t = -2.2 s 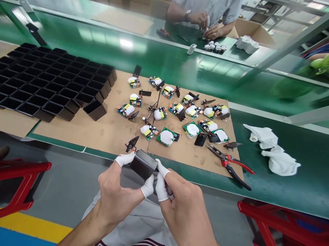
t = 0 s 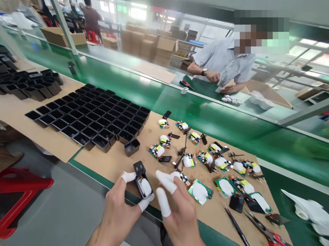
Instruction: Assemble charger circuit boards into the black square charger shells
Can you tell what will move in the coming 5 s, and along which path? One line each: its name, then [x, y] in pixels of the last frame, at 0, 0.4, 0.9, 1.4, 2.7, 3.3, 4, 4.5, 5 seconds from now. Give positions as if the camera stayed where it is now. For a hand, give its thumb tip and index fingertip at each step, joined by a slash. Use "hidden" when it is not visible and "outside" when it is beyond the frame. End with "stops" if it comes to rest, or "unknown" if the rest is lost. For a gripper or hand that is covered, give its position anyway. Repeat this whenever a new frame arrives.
black charger shell with circuit board and plug cap: [143, 184] [110, 178] [139, 186] [146, 179] [138, 176] [139, 175] [140, 176] [140, 175] [135, 173]
left hand: [141, 189]/[137, 178] [113, 186]/[105, 174] [144, 200]/[142, 179] [147, 189]/[147, 186] [148, 188]/[151, 181] [149, 189]/[150, 186] [150, 190]/[151, 187] [149, 192]/[146, 173] [146, 189]/[147, 174]
right hand: [159, 185]/[154, 172] [123, 148]/[131, 138] [152, 185]/[148, 180] [158, 196]/[153, 184] [160, 193]/[153, 193] [160, 193]/[155, 184] [159, 190]/[153, 185] [163, 195]/[154, 185] [162, 191]/[155, 181]

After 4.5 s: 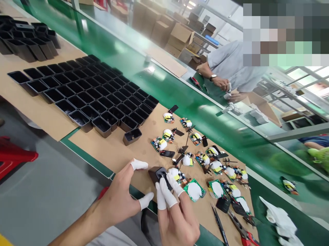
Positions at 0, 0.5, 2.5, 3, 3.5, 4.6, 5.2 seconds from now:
black charger shell with circuit board and plug cap: [158, 176] [156, 174] [256, 117] [251, 114] stops
green circuit board with plug cap: [194, 190] [194, 190] [194, 190] [194, 190] [194, 190] [174, 198] [156, 179]
right hand: [162, 190]/[156, 180] [161, 186]/[157, 176] [216, 120]/[221, 117] [210, 157]/[213, 152] [210, 151]/[214, 148] [168, 210]/[183, 182] [164, 178]/[166, 182]

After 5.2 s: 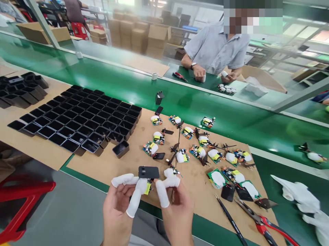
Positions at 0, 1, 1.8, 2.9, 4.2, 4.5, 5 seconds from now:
green circuit board with plug cap: [147, 184] [171, 183] [192, 196] [178, 229] [165, 189] [143, 182] [139, 184]
black charger shell: [121, 149] [121, 149] [152, 183] [163, 222] [158, 196] [139, 188] [136, 189]
left hand: [139, 188]/[133, 178] [124, 158]/[112, 151] [153, 190]/[150, 172] [173, 241]/[179, 191] [168, 204]/[163, 173] [142, 188]/[141, 171] [135, 187]/[134, 179]
right hand: [153, 181]/[158, 185] [168, 194]/[166, 174] [198, 207]/[191, 183] outside/[178, 204] [167, 215]/[164, 200] [149, 204]/[142, 191] [140, 193]/[137, 181]

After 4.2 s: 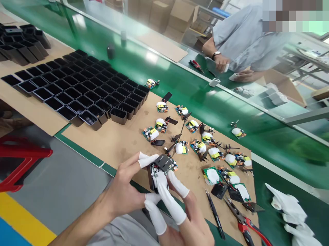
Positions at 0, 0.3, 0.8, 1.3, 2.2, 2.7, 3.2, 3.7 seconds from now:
green circuit board with plug cap: [160, 174] [138, 164] [133, 165] [134, 164] [134, 164] [134, 163] hidden hidden
black charger shell: [154, 179] [135, 168] [132, 169] [133, 168] [133, 167] [133, 167] [172, 179] [154, 181]
left hand: [161, 189]/[162, 158] [136, 169]/[139, 153] [130, 167]/[130, 159] [130, 167]/[132, 155] [139, 167]/[131, 158] [131, 168]/[133, 155] [136, 188]/[135, 169] [152, 192]/[147, 167]
right hand: [158, 198]/[159, 184] [142, 185]/[137, 172] [134, 174]/[134, 161] [139, 176]/[137, 167] [144, 181]/[140, 171] [139, 177]/[134, 166] [181, 183]/[172, 171] [161, 182]/[155, 173]

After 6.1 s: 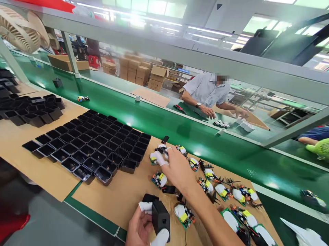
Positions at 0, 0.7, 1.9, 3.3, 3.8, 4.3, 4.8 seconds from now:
black charger shell: [161, 217] outside outside outside outside outside outside
left hand: [171, 238]/[155, 207] outside/[164, 244] outside outside outside outside outside
right hand: [162, 155]/[164, 160] outside outside outside/[202, 238] outside outside outside

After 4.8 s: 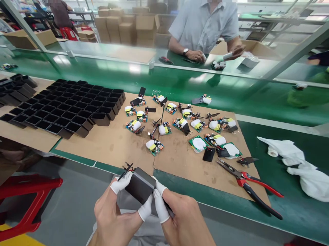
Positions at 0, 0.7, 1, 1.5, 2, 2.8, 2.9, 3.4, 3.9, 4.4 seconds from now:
green circuit board with plug cap: hidden hidden hidden hidden [121, 149] [129, 156] stops
black charger shell: [140, 185] [136, 165] [126, 150] [126, 136] [129, 152] [129, 159] [129, 160] [129, 158] stops
black tweezers: [168, 206] [183, 159] stops
left hand: [144, 188]/[131, 179] [139, 172]/[130, 158] [127, 156]/[122, 146] [111, 155]/[110, 155] [123, 162]/[118, 150] [128, 162]/[123, 150] [128, 162]/[124, 150] [126, 160]/[123, 152] [127, 159]/[123, 153] [127, 164]/[125, 148]
right hand: [163, 204]/[166, 218] [179, 153]/[179, 148] [142, 169]/[141, 150] [128, 142]/[124, 130] [123, 151]/[120, 145] [132, 161]/[126, 156] [132, 160]/[128, 154] [134, 162]/[129, 155] [133, 162]/[128, 155] [140, 157]/[141, 145]

